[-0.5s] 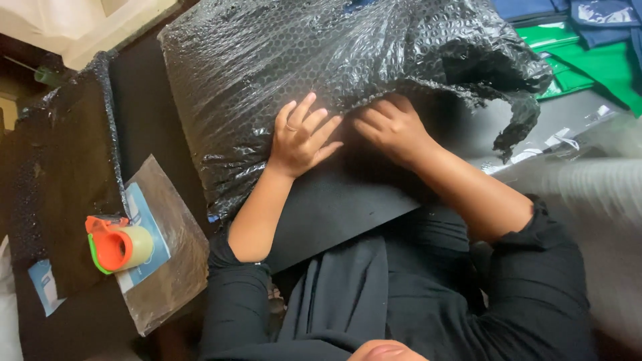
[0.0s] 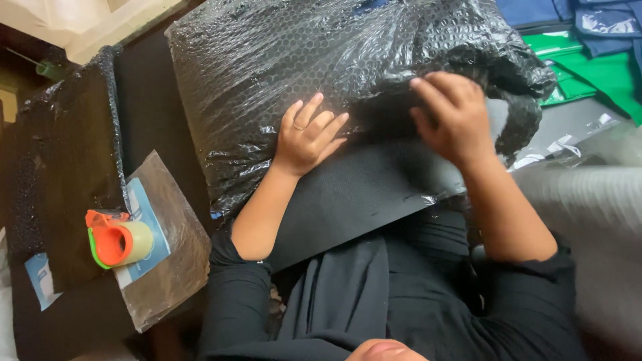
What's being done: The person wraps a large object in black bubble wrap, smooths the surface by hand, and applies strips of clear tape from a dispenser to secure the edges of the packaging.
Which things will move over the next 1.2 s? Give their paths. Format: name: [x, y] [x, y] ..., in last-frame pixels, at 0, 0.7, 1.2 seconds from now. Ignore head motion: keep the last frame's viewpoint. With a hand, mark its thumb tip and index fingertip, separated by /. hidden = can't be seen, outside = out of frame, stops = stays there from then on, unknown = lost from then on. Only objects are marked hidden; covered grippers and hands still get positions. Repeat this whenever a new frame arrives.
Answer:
left hand: [345, 137]/[346, 117] [371, 155]/[378, 136] [355, 133]/[360, 114]
right hand: [413, 110]/[414, 83] [412, 115]/[424, 78] [430, 106]/[434, 76]

